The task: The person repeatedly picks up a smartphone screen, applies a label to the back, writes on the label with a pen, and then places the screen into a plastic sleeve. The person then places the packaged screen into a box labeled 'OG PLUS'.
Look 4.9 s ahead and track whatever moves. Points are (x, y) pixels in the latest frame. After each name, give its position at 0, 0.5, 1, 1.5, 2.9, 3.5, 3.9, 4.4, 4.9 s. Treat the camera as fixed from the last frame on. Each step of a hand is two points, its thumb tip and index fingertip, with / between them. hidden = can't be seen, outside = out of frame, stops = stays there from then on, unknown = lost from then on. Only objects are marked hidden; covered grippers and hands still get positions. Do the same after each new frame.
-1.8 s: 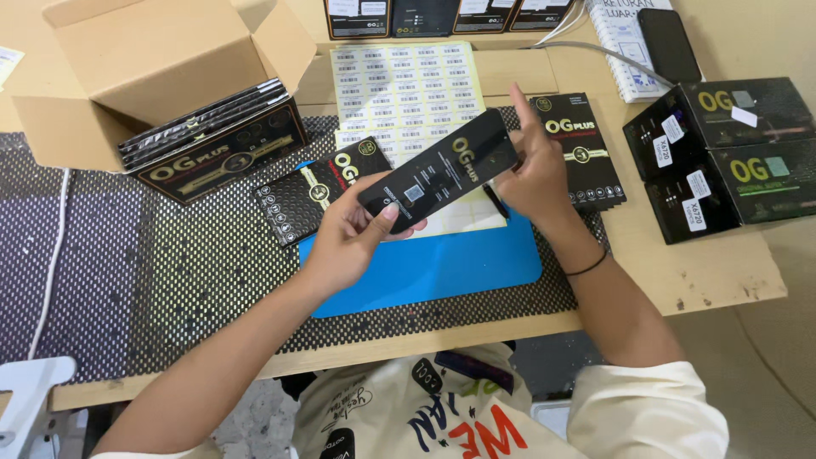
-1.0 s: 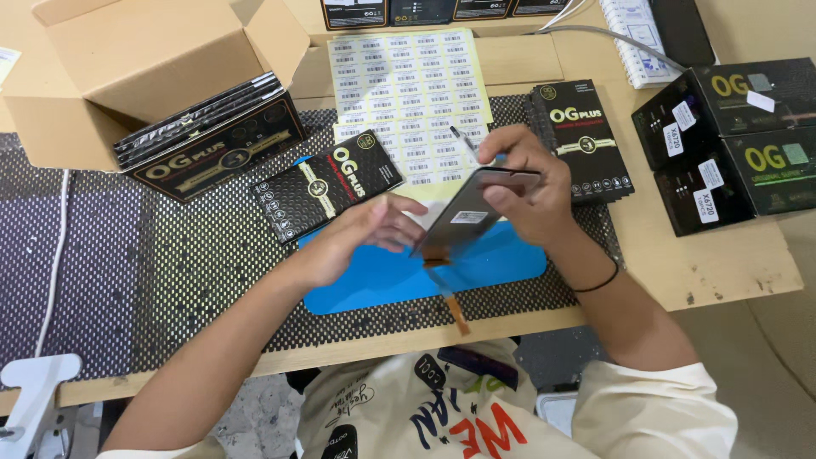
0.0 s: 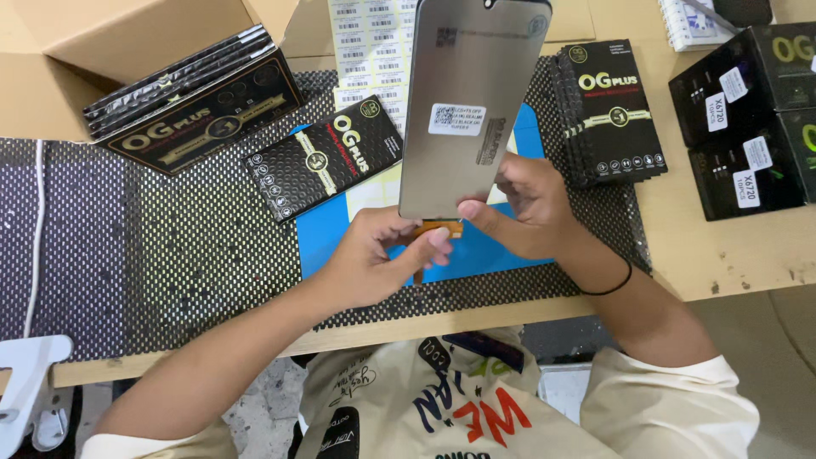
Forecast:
phone screen with orange flex cable: (469, 108) (468, 106) (457, 109) (502, 82) (521, 82) (423, 129) (382, 140) stops
left hand: (440, 240)/(455, 225) (420, 224)/(453, 234) (435, 226)/(447, 202) (425, 211)/(449, 217) (451, 270)/(457, 263) (409, 209)/(387, 143) (401, 179)/(396, 156) (391, 170)/(389, 147) (400, 179)/(398, 152)
right hand: (468, 204)/(460, 185) (466, 205)/(464, 189) (443, 204)/(443, 195) (479, 174)/(481, 170) (518, 119)/(516, 108) (437, 213)/(444, 204) (473, 138)/(477, 97) (511, 125)/(498, 129) (504, 125)/(487, 136)

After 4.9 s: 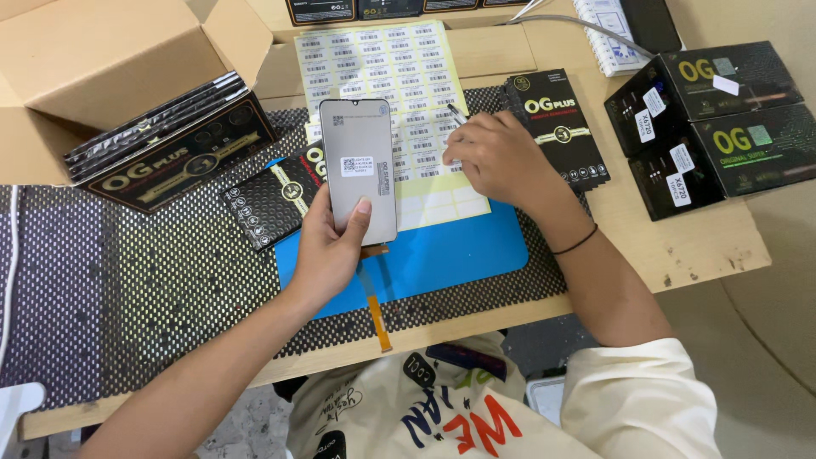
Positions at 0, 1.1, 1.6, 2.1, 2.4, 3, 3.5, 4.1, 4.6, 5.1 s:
phone screen with orange flex cable: (358, 171) (361, 170) (360, 170) (361, 170) (362, 169) (363, 169) (363, 170) (363, 169) (369, 173) (386, 182)
small barcode label: hidden hidden hidden hidden hidden hidden hidden (471, 160) (475, 144) (446, 189)
left hand: (373, 204)/(369, 181) (371, 204)/(371, 183) (367, 200)/(368, 180) (371, 205)/(370, 182) (367, 200)/(366, 178) (372, 205)/(372, 183) (366, 202)/(367, 182) (371, 205)/(373, 182) (375, 208)/(377, 187) (391, 220)/(396, 208)
right hand: (465, 152)/(451, 163) (459, 160)/(452, 162) (461, 161)/(451, 164) (463, 162)/(452, 164) (462, 163)/(450, 164) (459, 163)/(452, 164) (466, 171)/(451, 168) (475, 167)/(476, 162) (474, 128)/(471, 132) (446, 179)/(455, 170)

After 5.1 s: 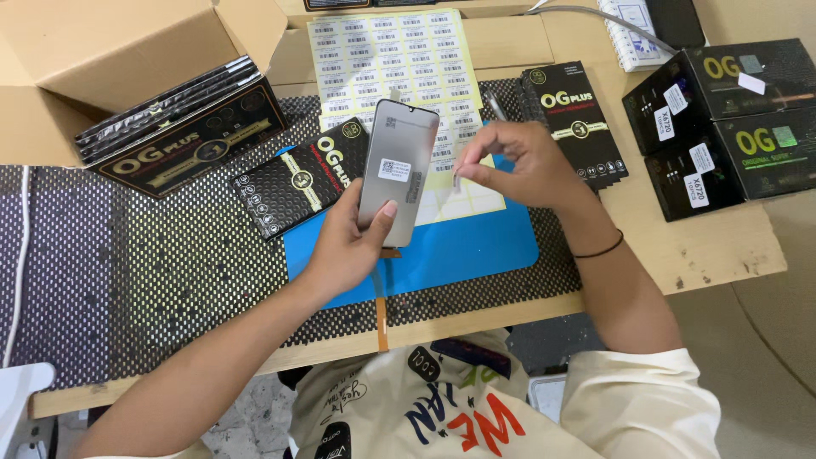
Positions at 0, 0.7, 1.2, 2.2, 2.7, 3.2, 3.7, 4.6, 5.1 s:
phone screen with orange flex cable: (396, 173) (423, 200) (427, 206) (397, 235) (401, 220) stops
clear pen with black grip: (497, 110) (497, 110) (497, 110) (497, 110) (514, 117) (512, 170) (472, 198) (453, 202) (455, 202)
small barcode label: (456, 182) (444, 184) (437, 182) (395, 212) (394, 195) (382, 204) (389, 215) stops
left hand: (400, 212)/(406, 200) (417, 235)/(425, 227) (419, 249)/(421, 249) (372, 195)/(397, 207) (408, 217)/(394, 189) (400, 222)/(378, 189) (413, 223)/(406, 200) stops
right hand: (457, 172)/(466, 164) (445, 177)/(435, 152) (430, 186)/(456, 152) (426, 217)/(415, 149) (524, 145)/(525, 155) (464, 157)/(493, 168) (408, 205)/(426, 203) (406, 191)/(428, 206) (407, 187)/(427, 206)

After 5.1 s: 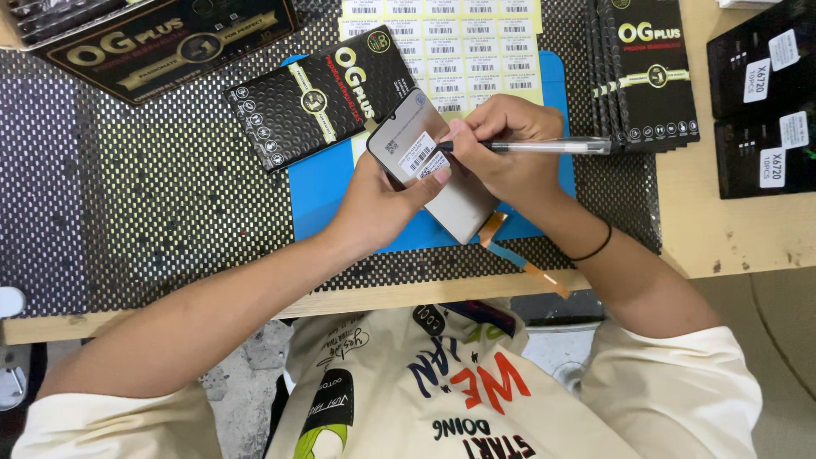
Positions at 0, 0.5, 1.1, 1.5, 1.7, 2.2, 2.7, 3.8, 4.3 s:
phone screen with orange flex cable: (432, 166) (433, 165) (431, 165) (436, 167) (441, 171) (478, 126) (557, 29) hidden hidden
black OG Plus sleeve: (319, 98) (319, 98) (319, 98) (319, 98) (319, 98) (319, 98) (366, 94) (367, 110) outside
clear pen with black grip: (523, 147) (527, 144) (524, 151) (495, 76) (501, 77) hidden hidden (518, 73) (518, 73)
small barcode label: (417, 153) (419, 151) (418, 150) (420, 139) (432, 139) (480, 87) outside hidden hidden
left hand: (443, 165)/(441, 138) (442, 166)/(441, 141) (442, 166)/(437, 140) (436, 164)/(413, 118) (447, 165)/(434, 124) (412, 103)/(383, 46) (423, 142)/(370, 17) (426, 155)/(397, 39) outside
right hand: (447, 119)/(469, 145) (447, 117)/(469, 144) (453, 117)/(476, 151) (493, 94)/(519, 59) (509, 92)/(519, 54) (507, 92)/(514, 21) (619, 12)/outside (441, 134)/(441, 82) (480, 104)/(475, 46)

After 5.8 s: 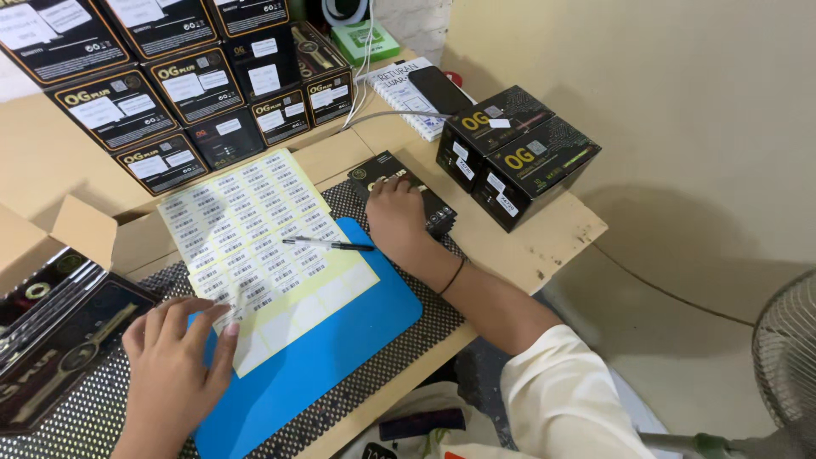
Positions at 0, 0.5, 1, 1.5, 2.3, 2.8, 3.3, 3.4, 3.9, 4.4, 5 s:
black OG Plus sleeve: (402, 191) (243, 304) (181, 358) (197, 351) (109, 391) stops
black phone screen: hidden hidden hidden hidden (315, 263) (291, 294) (256, 279) (227, 272) (135, 275) (189, 267) (192, 269)
clear printed protective film: hidden hidden hidden hidden (315, 263) (291, 294) (262, 303) (246, 311) (288, 301) (307, 303) (294, 309)
left hand: (233, 329)/(227, 309) (280, 351)/(205, 285) (274, 349)/(183, 297) (268, 350)/(233, 294) (261, 335)/(260, 309) (309, 356)/(298, 322) (280, 334)/(269, 314) (256, 326)/(241, 306) (216, 325)/(176, 315) (238, 340)/(206, 316) (244, 338)/(211, 320)
right hand: (374, 212)/(383, 179) (288, 312)/(275, 302) (311, 355)/(301, 324) (290, 318)/(286, 312) (337, 209)/(337, 212) (317, 233)/(316, 227) (286, 310)/(280, 312) (292, 324)/(281, 328) (350, 258)/(344, 253) (356, 255)/(357, 247) (352, 261)/(350, 255)

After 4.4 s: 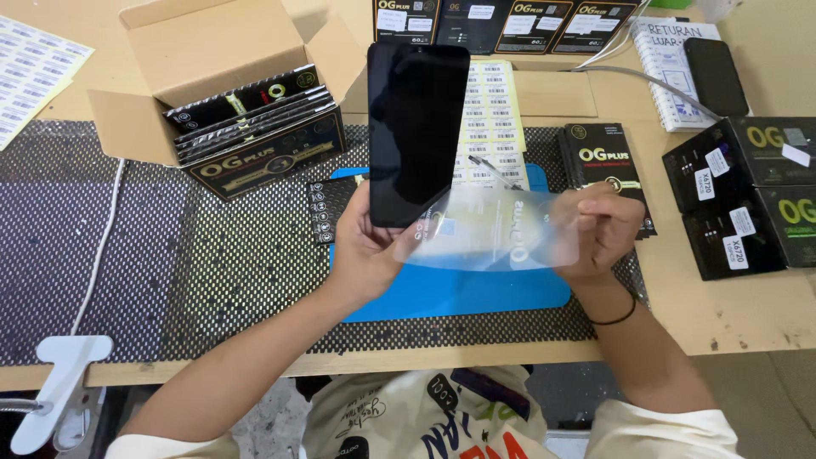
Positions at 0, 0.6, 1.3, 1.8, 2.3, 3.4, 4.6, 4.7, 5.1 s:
black phone screen: (416, 135) (422, 138) (417, 136) (416, 136) (415, 138) (473, 242) (454, 241) (456, 240) (468, 229)
clear printed protective film: (491, 229) (474, 227) (466, 222) (463, 222) (464, 220) (485, 214) (467, 209) (469, 208) (487, 208)
left hand: (418, 225)/(404, 188) (427, 228)/(412, 195) (425, 225)/(406, 188) (429, 227)/(407, 183) (430, 222)/(408, 185) (429, 244)/(448, 253) (394, 208)/(403, 238) (391, 207)/(400, 236) (428, 226)/(442, 235)
right hand: (580, 214)/(574, 204) (566, 216)/(559, 208) (537, 210)/(534, 209) (532, 211)/(527, 210) (526, 210)/(521, 211) (547, 172)/(546, 183) (553, 186)/(551, 195) (552, 185)/(550, 193) (558, 173)/(555, 176)

